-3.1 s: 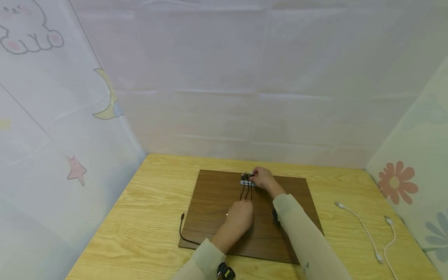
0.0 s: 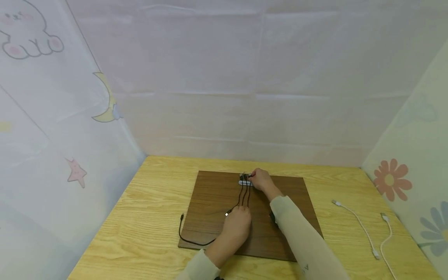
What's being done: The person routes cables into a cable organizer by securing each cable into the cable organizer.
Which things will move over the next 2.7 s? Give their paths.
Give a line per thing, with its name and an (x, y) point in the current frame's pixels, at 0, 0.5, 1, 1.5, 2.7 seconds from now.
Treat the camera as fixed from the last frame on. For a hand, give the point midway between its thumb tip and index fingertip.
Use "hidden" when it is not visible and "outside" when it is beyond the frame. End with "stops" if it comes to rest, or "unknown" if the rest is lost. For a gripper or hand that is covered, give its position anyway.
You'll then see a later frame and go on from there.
short white USB cable: (361, 223) (361, 223) (361, 223) hidden (340, 204)
left hand: (250, 219) (251, 221) (256, 230) (236, 225) (222, 222)
right hand: (255, 178) (262, 177) (280, 179) (318, 191) (346, 205)

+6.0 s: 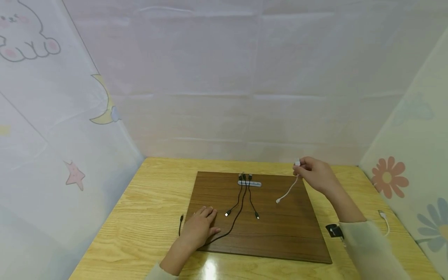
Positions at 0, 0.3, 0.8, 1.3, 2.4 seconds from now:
short white USB cable: (291, 187) (287, 184) (274, 178) (271, 180) (262, 187)
right hand: (300, 168) (293, 168) (282, 167) (276, 168) (266, 168)

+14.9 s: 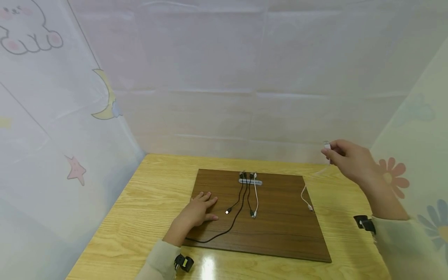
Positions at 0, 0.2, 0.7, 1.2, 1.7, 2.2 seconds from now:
long white USB cable: (309, 177) (302, 176) (289, 178) (280, 182) (271, 186) hidden
right hand: (329, 152) (322, 153) (305, 155) (294, 158) (285, 162) unknown

